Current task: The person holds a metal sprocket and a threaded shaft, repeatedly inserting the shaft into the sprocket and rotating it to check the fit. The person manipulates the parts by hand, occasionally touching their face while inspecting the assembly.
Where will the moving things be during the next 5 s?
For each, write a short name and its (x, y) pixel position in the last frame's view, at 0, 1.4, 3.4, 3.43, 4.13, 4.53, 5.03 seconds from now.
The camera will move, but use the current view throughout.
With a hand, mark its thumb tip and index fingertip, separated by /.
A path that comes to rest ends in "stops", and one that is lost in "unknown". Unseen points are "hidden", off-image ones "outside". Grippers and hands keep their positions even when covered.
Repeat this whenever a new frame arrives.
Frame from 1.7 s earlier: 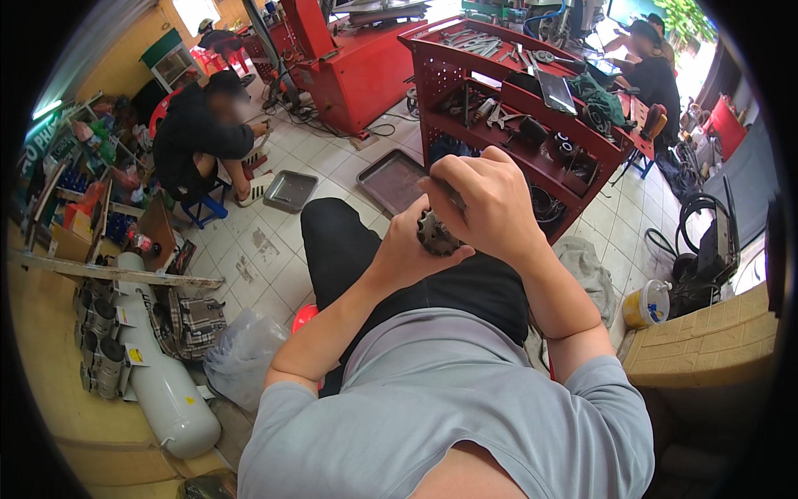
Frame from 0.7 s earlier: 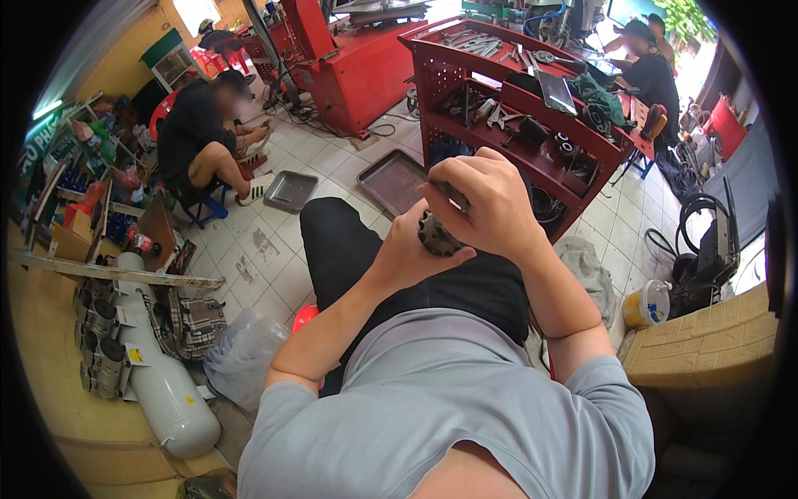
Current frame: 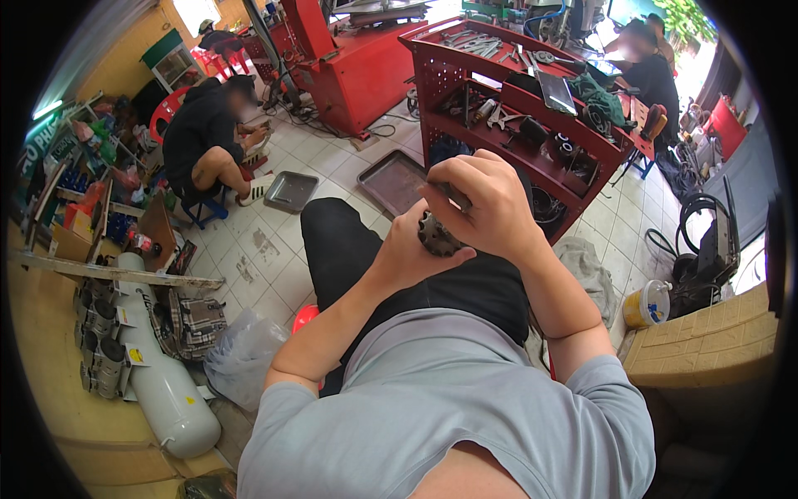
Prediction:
metal sprocket hub with threaded shaft: (438, 233) (441, 238) (474, 262) (476, 260) (472, 259) (475, 258) (458, 257)
left hand: (470, 256)/(450, 208) (472, 261)/(454, 215) (441, 222)/(442, 198) (444, 224)/(445, 199) (457, 248)/(453, 204) (472, 279)/(471, 221) (482, 274)/(474, 238)
right hand: (427, 191)/(439, 185) (429, 200)/(432, 190) (430, 210)/(446, 204) (432, 207)/(448, 201) (438, 205)/(445, 201) (438, 204)/(446, 198) (420, 214)/(436, 216)

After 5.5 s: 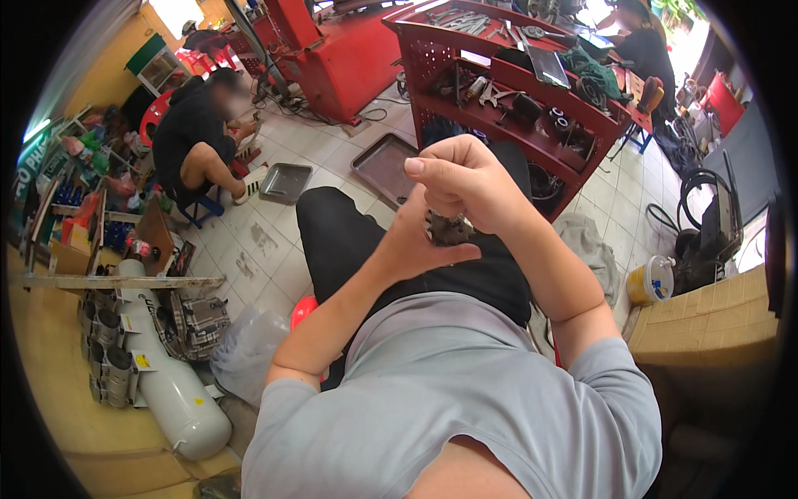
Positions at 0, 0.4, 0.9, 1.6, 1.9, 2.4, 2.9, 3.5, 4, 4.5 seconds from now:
metal sprocket hub with threaded shaft: (449, 228) (467, 219) (460, 220) (465, 219) (464, 218) (463, 215) (465, 217) (465, 213) (462, 221) (464, 219)
left hand: (471, 255)/(457, 192) (402, 175)/(404, 169) (463, 247)/(455, 196) (447, 230)/(445, 192) (436, 205)/(435, 179) (454, 237)/(447, 189) (411, 181)/(412, 168) (429, 197)/(426, 171) (456, 250)/(451, 192) (429, 213)/(427, 184)
right hand: (408, 162)/(458, 188) (431, 139)/(476, 174) (429, 141)/(453, 182) (432, 141)/(457, 185) (432, 138)/(454, 181) (435, 134)/(463, 179) (439, 130)/(469, 179) (442, 129)/(462, 173) (434, 135)/(458, 180) (435, 139)/(456, 182)

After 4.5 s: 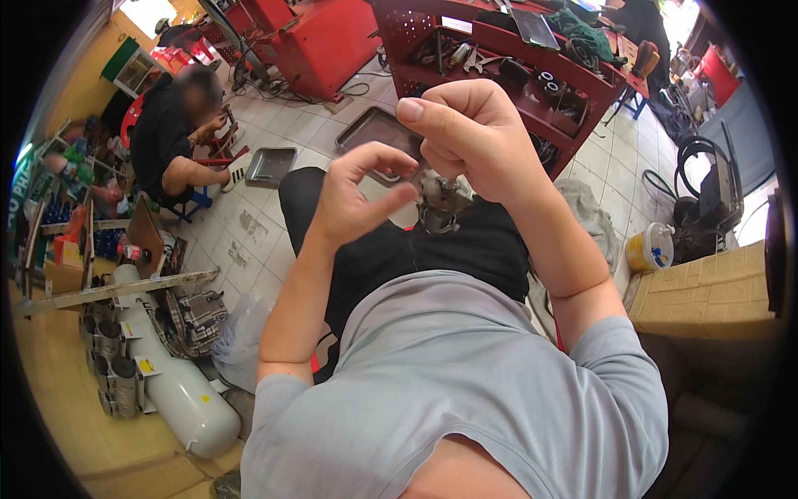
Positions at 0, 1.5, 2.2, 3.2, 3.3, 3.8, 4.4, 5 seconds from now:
left hand: (412, 188)/(407, 157) (413, 190)/(412, 162) (374, 149)/(379, 131) (408, 184)/(402, 153) (433, 215)/(425, 164) (357, 136)/(353, 117) (426, 190)/(414, 146) (441, 212)/(433, 159)
right hand: (403, 106)/(434, 153) (409, 97)/(448, 149) (412, 92)/(443, 144) (409, 94)/(447, 151) (409, 96)/(448, 152) (406, 95)/(449, 149) (409, 96)/(451, 150) (416, 90)/(461, 145)

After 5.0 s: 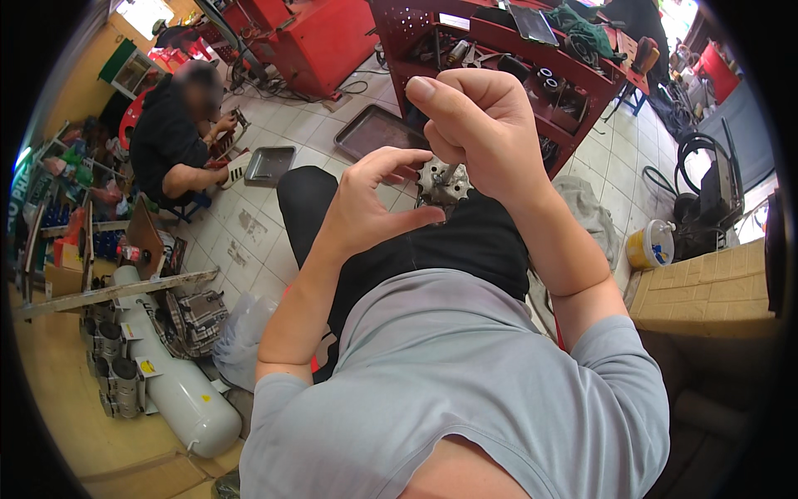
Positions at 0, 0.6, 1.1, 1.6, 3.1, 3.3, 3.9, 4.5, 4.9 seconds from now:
metal sprocket hub with threaded shaft: (443, 183) (441, 176) (443, 177) (441, 186) (438, 177) (442, 169) (424, 204) (437, 188) (430, 200)
left hand: (440, 209)/(430, 155) (418, 193)/(413, 151) (389, 150)/(375, 123) (445, 214)/(432, 153) (412, 179)/(380, 120) (414, 180)/(400, 135) (460, 241)/(431, 149) (418, 194)/(411, 143) (462, 250)/(443, 154)
right hand: (412, 85)/(459, 141) (416, 79)/(460, 138) (413, 82)/(469, 135) (416, 85)/(462, 145) (416, 88)/(458, 143) (443, 63)/(480, 121) (403, 112)/(459, 165) (441, 76)/(485, 140) (413, 108)/(467, 166)

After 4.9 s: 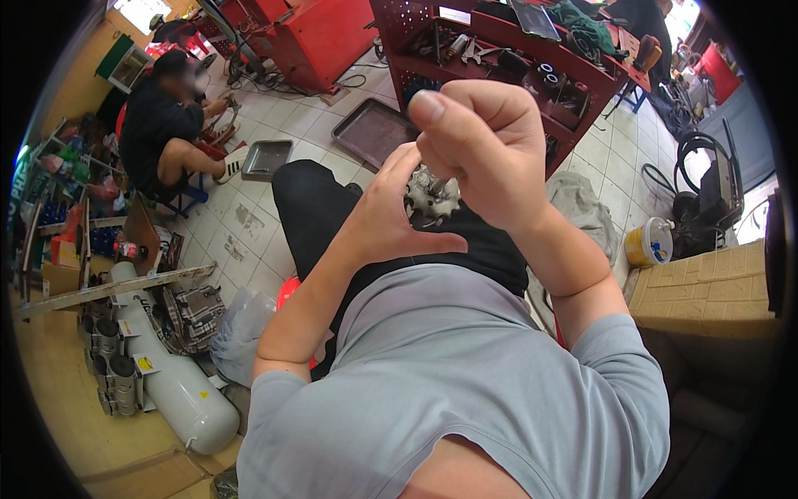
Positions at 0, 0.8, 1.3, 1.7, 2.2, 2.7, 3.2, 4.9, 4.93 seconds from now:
metal sprocket hub with threaded shaft: (431, 195) (437, 184) (427, 202) (409, 179) (400, 169) stops
left hand: (463, 246)/(444, 148) (416, 196)/(416, 148) (462, 243)/(446, 163) (450, 204)/(424, 150) (444, 192)/(411, 136) (446, 192)/(411, 137) stops
right hand: (415, 100)/(470, 160) (437, 77)/(484, 140) (406, 108)/(472, 157) (392, 105)/(399, 79) (394, 116)/(395, 94) (392, 116)/(394, 90) (394, 116)/(376, 91) (394, 111)/(386, 96) (395, 111)/(385, 96)

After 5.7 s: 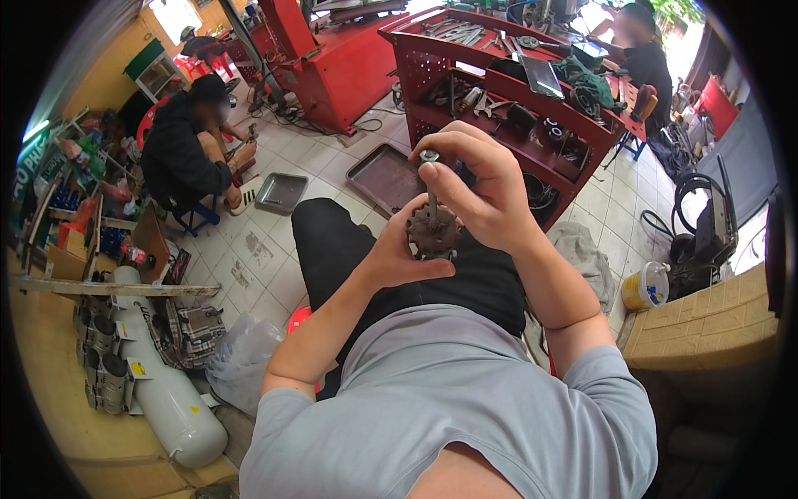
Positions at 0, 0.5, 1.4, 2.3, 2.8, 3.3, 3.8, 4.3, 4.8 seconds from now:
left hand: (451, 270)/(448, 204) (457, 271)/(449, 211) (457, 274)/(452, 216) (459, 274)/(452, 217) (458, 276)/(451, 217) (459, 276)/(452, 219) (459, 277)/(452, 218) (458, 275)/(453, 216) (413, 211)/(426, 182)
right hand: (427, 170)/(417, 156) (426, 181)/(417, 161) (427, 184)/(415, 166) (422, 185)/(415, 165) (427, 189)/(415, 168) stops

